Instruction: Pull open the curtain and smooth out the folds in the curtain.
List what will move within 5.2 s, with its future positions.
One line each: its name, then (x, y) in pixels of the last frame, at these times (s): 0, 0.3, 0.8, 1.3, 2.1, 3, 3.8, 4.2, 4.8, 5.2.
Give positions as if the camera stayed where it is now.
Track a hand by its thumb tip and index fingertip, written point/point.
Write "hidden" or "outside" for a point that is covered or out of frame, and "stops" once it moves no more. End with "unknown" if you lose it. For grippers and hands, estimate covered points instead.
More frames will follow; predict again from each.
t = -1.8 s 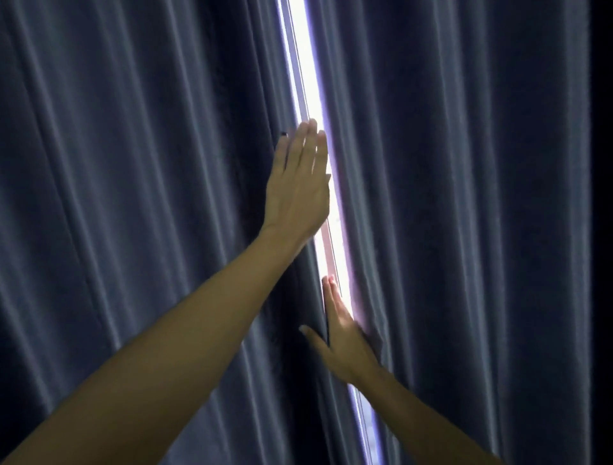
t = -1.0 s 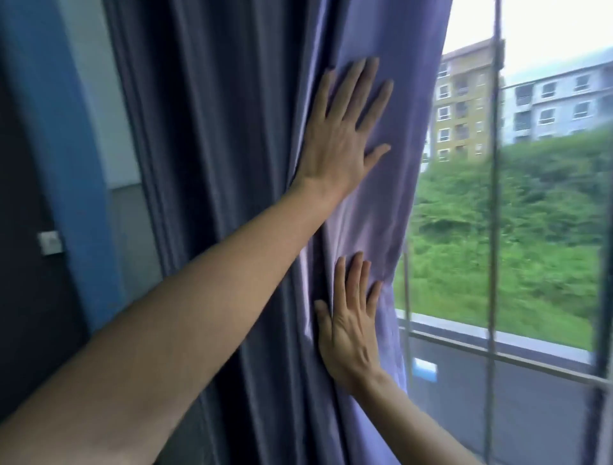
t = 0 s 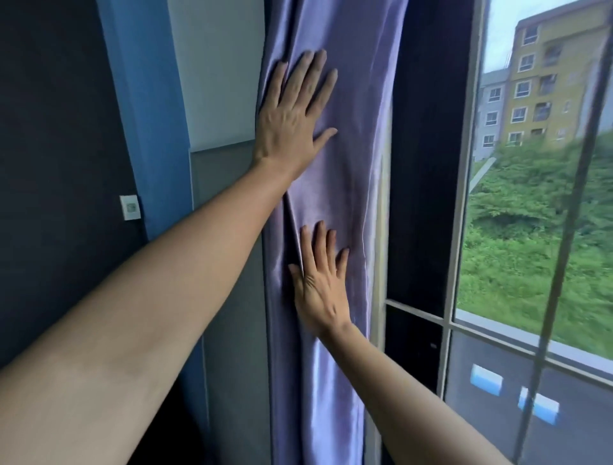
purple satin curtain panel: (324, 211) (309, 215) (322, 231) (382, 251) outside hidden hidden hidden hidden hidden
left hand: (336, 124)/(332, 63) (322, 136)/(316, 81) (326, 153)/(337, 131) (426, 116)/(424, 106) unknown
right hand: (295, 263)/(310, 226) (282, 263)/(295, 231) (298, 277)/(309, 239) (403, 313)/(406, 276) unknown

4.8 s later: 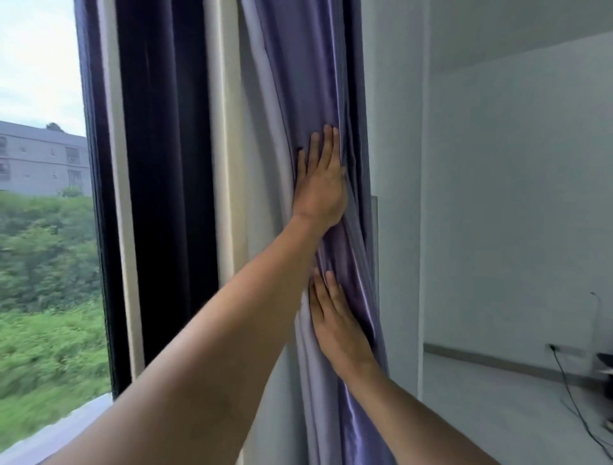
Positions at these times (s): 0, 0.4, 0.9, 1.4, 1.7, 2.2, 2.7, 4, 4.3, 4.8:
purple satin curtain panel: (335, 244) (330, 263) (323, 298) outside outside outside outside (276, 459) (239, 445) outside
left hand: (336, 166)/(330, 130) (340, 184)/(321, 147) (347, 235)/(316, 173) unknown
right hand: (322, 308)/(316, 277) (323, 330)/(313, 292) (317, 413)/(292, 356) outside unknown

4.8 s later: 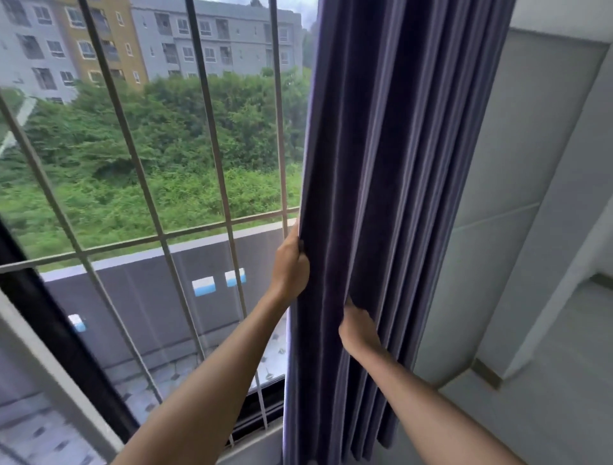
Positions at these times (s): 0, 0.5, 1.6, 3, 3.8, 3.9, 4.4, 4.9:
purple satin curtain panel: (369, 230) (388, 237) (385, 228) (397, 228) (396, 216) (394, 216) (390, 223) (388, 227)
left hand: (295, 250)/(307, 214) (338, 234)/(344, 222) (320, 236)/(325, 215) (377, 239)/(352, 221) (349, 240)/(342, 216) (347, 240)/(343, 215) (348, 239)/(345, 220) (376, 245)/(347, 225)
right hand: (349, 316)/(342, 292) (344, 333)/(336, 331) (376, 201)/(386, 187) (359, 317)/(350, 314) (429, 146)/(449, 117) (413, 169)/(427, 144) (364, 297)/(360, 279) (347, 306)/(339, 301)

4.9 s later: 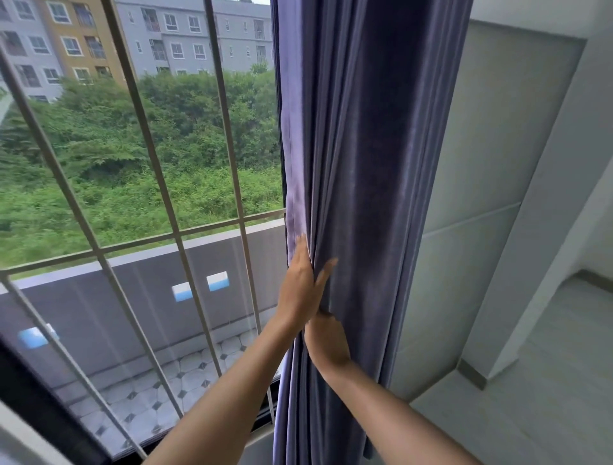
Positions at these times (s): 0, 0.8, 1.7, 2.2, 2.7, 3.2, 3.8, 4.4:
purple satin curtain panel: (352, 235) (349, 236) (348, 238) (347, 232) (349, 226) (320, 224) (322, 222) (356, 219)
left hand: (334, 256)/(308, 234) (290, 271)/(300, 243) (335, 260)/(312, 245) (303, 280)/(303, 239) (306, 280)/(307, 244) (303, 276)/(306, 239) (316, 285)/(318, 251) (358, 277)/(357, 246)
right hand: (309, 321)/(300, 316) (383, 193)/(410, 168) (315, 311)/(308, 290) (328, 297)/(337, 254) (373, 243)/(375, 222) (322, 307)/(315, 292) (294, 347)/(312, 301) (356, 320)/(355, 323)

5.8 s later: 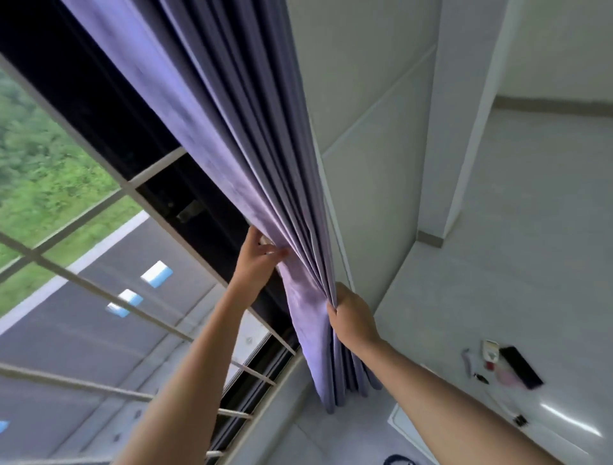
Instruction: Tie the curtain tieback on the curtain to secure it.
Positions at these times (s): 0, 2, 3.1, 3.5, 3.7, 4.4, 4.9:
purple satin curtain panel: (278, 197) (251, 180) (254, 179) (225, 170) (218, 176) (230, 202) (238, 204)
left hand: (287, 253)/(277, 226) (289, 280)/(296, 277) (314, 257)/(307, 260) (316, 251)/(288, 246) (294, 254)/(287, 251) (298, 255)/(287, 261) (285, 257)/(276, 258)
right hand: (333, 297)/(328, 289) (305, 280)/(309, 273) (318, 287)/(326, 276) (311, 283)/(304, 284) (304, 288)/(299, 289) (309, 297)/(314, 300) (317, 278)/(316, 265)

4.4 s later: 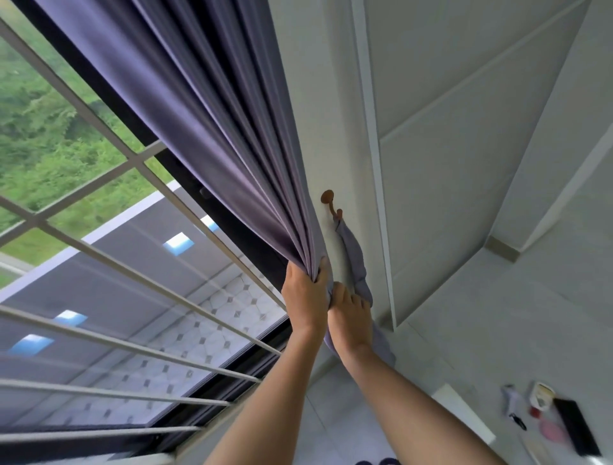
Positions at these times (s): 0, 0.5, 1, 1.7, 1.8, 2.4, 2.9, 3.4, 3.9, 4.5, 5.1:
purple satin curtain panel: (263, 182) (270, 187) (272, 186) (277, 175) (283, 175) (275, 169) (271, 171) (269, 168) (267, 166) (256, 172) (259, 175)
purple fabric curtain tieback: (356, 264) (350, 257) (346, 253) (360, 273) (362, 280) (331, 304) (313, 300) (310, 287) (309, 279) (306, 275) (321, 249)
left hand: (323, 258)/(311, 261) (311, 256)/(301, 253) (312, 258)/(305, 253) (315, 262)/(303, 247) (317, 265)/(306, 246) (309, 275)/(300, 252) (314, 267)/(304, 261) (313, 264)/(302, 266) (312, 276)/(301, 270) (301, 275)/(293, 273) (321, 275)/(308, 271)
right hand: (330, 302)/(336, 304) (345, 282)/(347, 266) (345, 251)/(350, 250) (373, 289)/(373, 271) (374, 295)/(371, 269) (348, 340)/(343, 300) (316, 346)/(307, 305) (310, 333)/(301, 288) (298, 338)/(289, 317) (294, 295)/(321, 270) (306, 288)/(318, 273)

